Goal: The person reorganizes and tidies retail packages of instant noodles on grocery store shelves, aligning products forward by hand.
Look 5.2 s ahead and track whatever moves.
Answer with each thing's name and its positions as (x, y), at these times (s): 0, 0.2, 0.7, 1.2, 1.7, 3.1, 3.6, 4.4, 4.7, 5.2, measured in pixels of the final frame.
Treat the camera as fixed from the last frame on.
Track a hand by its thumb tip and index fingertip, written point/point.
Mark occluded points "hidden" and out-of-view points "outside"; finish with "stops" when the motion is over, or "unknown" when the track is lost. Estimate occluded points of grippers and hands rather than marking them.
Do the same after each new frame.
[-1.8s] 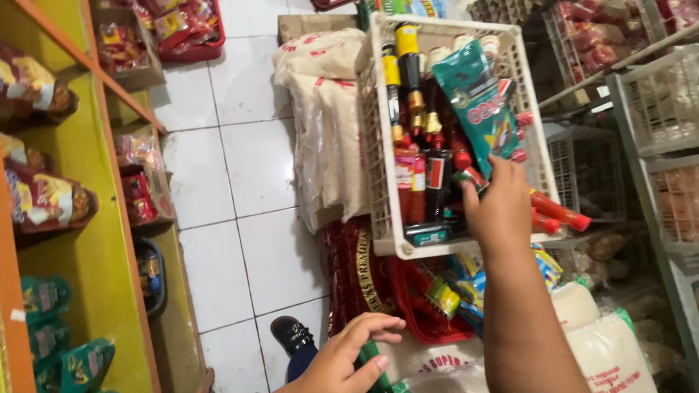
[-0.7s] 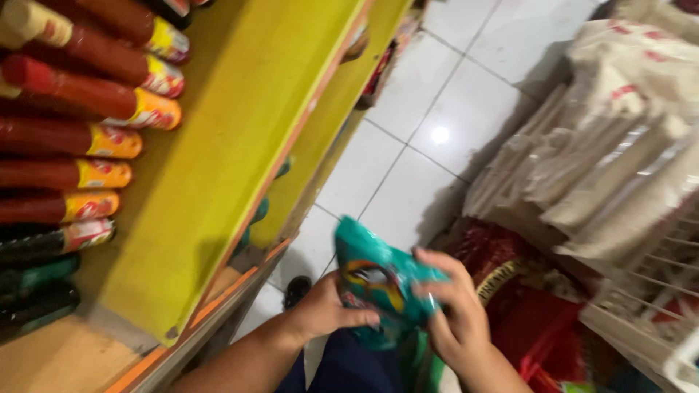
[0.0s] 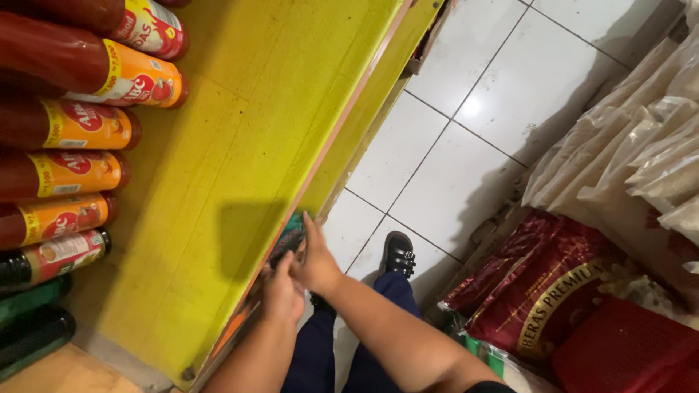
teal soy sauce pouch: (288, 237) (288, 228) (294, 254) (294, 254) hidden hidden hidden hidden hidden hidden
left hand: (286, 239)/(275, 230) (272, 233)/(279, 217) (335, 251)/(349, 241) outside outside unknown
right hand: (269, 246)/(300, 186) (249, 243)/(289, 177) (337, 283)/(357, 242) outside outside outside unknown

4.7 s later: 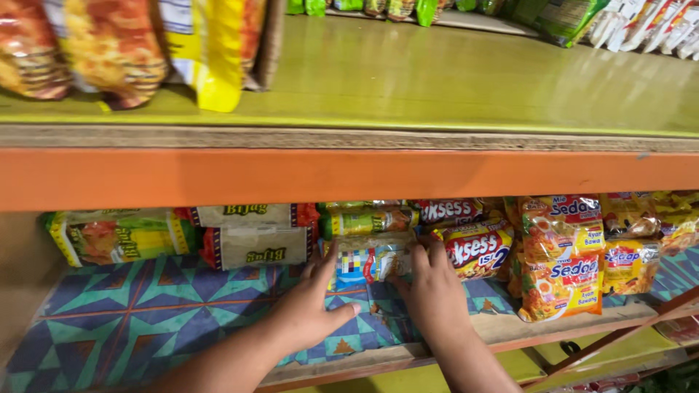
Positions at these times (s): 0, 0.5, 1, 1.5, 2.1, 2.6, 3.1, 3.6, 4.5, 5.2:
blue and yellow noodle pack: hidden hidden hidden hidden hidden outside (390, 305) (372, 269) hidden hidden
left hand: (355, 308)/(332, 240) (365, 337)/(345, 268) outside outside outside outside (339, 371)/(337, 289) (338, 341)/(346, 285) outside outside
right hand: (393, 279)/(413, 247) (413, 323)/(423, 291) outside outside unknown

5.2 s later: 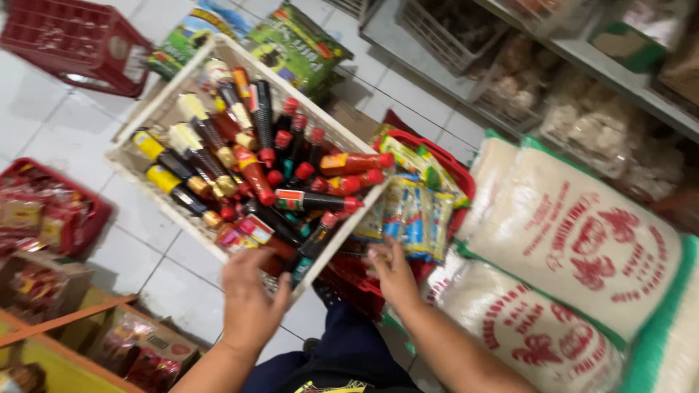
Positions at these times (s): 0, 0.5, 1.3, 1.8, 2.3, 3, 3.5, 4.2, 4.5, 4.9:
white plastic crate of sauce bottles: (253, 164) (255, 170) (239, 154) (242, 155) (224, 153) stops
blue and yellow noodle pack: hidden hidden (373, 190) (374, 203) (344, 211) outside outside hidden hidden hidden
left hand: (288, 273)/(264, 244) (263, 260)/(244, 249) (250, 249)/(230, 241) (280, 282)/(258, 280) (298, 304)/(294, 269) outside outside unknown
right hand: (369, 245)/(379, 227) (333, 229)/(346, 203) (352, 204)/(386, 178) (361, 244)/(378, 194) (356, 265)/(360, 191) outside outside outside outside outside

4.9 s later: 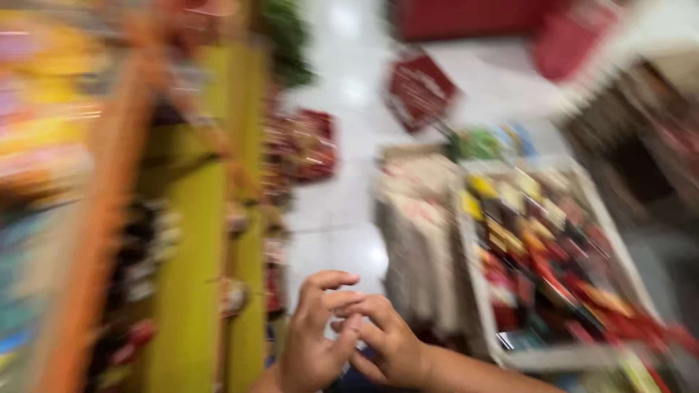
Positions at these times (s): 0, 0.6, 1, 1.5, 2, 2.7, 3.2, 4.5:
blue and yellow noodle pack: hidden outside outside outside outside (72, 366) outside hidden
left hand: (356, 319)/(354, 295) outside outside outside outside outside outside outside
right hand: (351, 346)/(344, 326) outside outside outside outside (211, 265)/(184, 220) outside outside

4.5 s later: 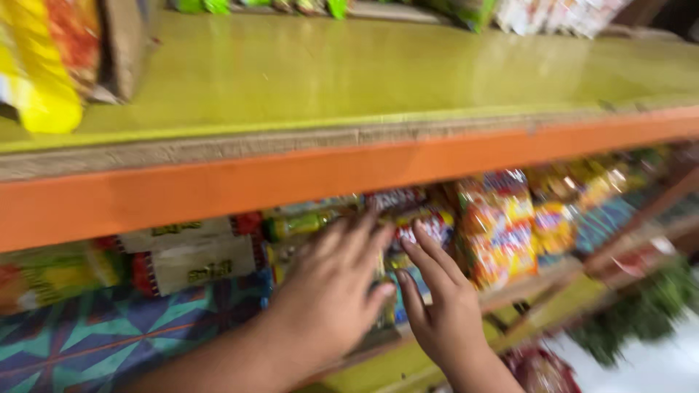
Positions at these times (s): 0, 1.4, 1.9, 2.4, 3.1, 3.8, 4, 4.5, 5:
blue and yellow noodle pack: hidden outside hidden outside (333, 225) (319, 215) stops
left hand: (389, 290)/(380, 226) outside outside outside (299, 258)/(271, 218) (310, 264)/(273, 211) (396, 345)/(391, 270) outside outside
right hand: (406, 280)/(408, 243) outside unknown

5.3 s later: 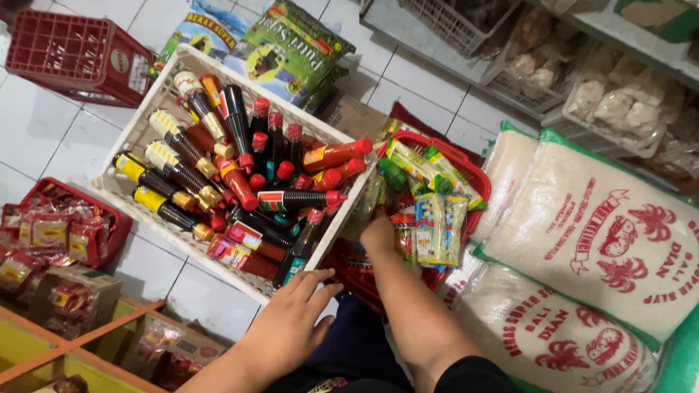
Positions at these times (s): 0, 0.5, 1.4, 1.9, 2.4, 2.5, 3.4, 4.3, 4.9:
blue and yellow noodle pack: (366, 207) (385, 284) outside outside outside outside stops
blue and yellow noodle pack: (430, 227) (430, 227) (430, 227) (430, 227) (430, 227) (430, 227) (430, 227) (457, 200) outside
left hand: (328, 320)/(338, 285) (341, 296)/(351, 272) outside unknown
right hand: (357, 207)/(370, 200) (412, 302)/(427, 275) outside unknown

